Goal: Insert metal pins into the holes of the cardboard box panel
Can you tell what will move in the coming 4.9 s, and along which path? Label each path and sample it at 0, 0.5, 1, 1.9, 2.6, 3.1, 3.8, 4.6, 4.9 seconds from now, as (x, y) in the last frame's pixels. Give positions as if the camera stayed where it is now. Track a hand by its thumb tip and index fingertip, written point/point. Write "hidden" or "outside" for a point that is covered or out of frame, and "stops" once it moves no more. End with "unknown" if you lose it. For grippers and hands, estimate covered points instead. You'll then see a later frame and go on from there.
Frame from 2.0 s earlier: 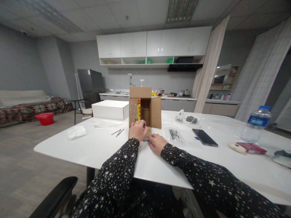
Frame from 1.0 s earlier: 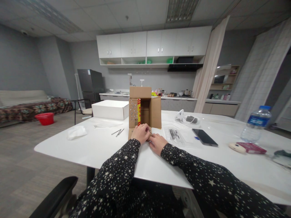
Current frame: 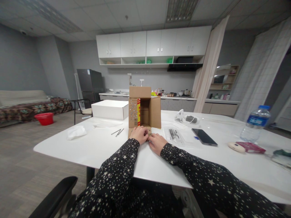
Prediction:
left hand: (147, 134)/(147, 135) (146, 135)/(147, 135) (147, 135)/(147, 135) (146, 133)/(147, 130) (146, 133)/(148, 130) (144, 130)/(145, 130) (144, 130)/(146, 129) (143, 129)/(144, 129) (144, 128)/(145, 127)

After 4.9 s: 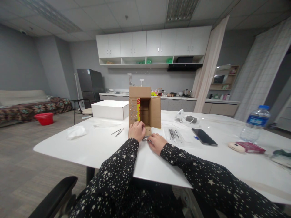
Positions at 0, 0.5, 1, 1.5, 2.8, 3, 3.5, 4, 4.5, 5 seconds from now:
left hand: (144, 127)/(145, 127) (145, 129)/(146, 128) (146, 132)/(147, 132) (146, 134)/(147, 134) (147, 132)/(148, 130) (147, 132)/(150, 130) (148, 133)/(152, 132) (149, 134)/(152, 134) (147, 132)/(149, 131) (145, 130)/(145, 131)

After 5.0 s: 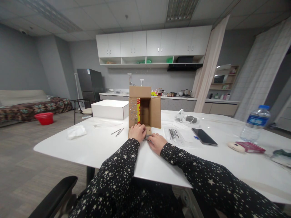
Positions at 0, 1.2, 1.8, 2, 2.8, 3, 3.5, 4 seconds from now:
left hand: (145, 130)/(145, 130) (135, 129)/(136, 125) (145, 133)/(146, 133) (148, 135)/(148, 136) (148, 135)/(148, 135) (147, 133)/(147, 133) (143, 128)/(145, 127) (143, 125)/(143, 125)

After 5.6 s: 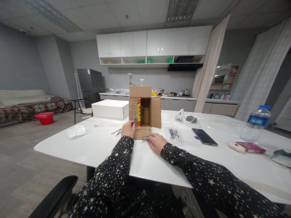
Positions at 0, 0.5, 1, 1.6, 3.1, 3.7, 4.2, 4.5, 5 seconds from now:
left hand: (134, 123)/(134, 124) (135, 124)/(135, 125) (134, 127)/(134, 127) (134, 128)/(134, 129) stops

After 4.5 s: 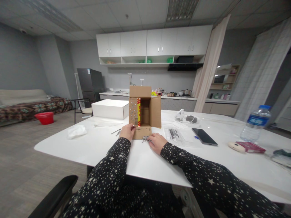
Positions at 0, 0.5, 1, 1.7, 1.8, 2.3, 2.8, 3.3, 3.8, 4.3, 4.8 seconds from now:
metal pin: hidden hidden hidden hidden hidden (145, 138) (144, 133) (142, 128) (141, 129) (139, 128) (137, 127)
left hand: (134, 128)/(135, 129) (134, 129)/(135, 127) (136, 128)/(135, 127) (143, 137)/(144, 138) (143, 138)/(144, 138) (144, 138)/(143, 138) (143, 133)/(143, 133) (140, 130)/(142, 129) (140, 131)/(141, 132) (138, 130)/(140, 130) (136, 129)/(137, 128)

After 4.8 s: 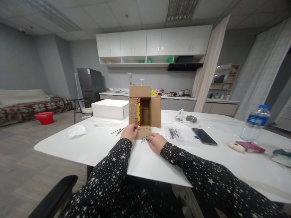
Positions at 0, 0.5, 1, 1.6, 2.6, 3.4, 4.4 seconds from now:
metal pin: hidden hidden hidden hidden hidden (145, 138) (142, 128)
left hand: (136, 129)/(137, 129) (135, 129)/(138, 129) (135, 129)/(137, 129) (136, 129)/(136, 128) (140, 134)/(141, 134) (144, 138)/(143, 139) (141, 131)/(142, 129)

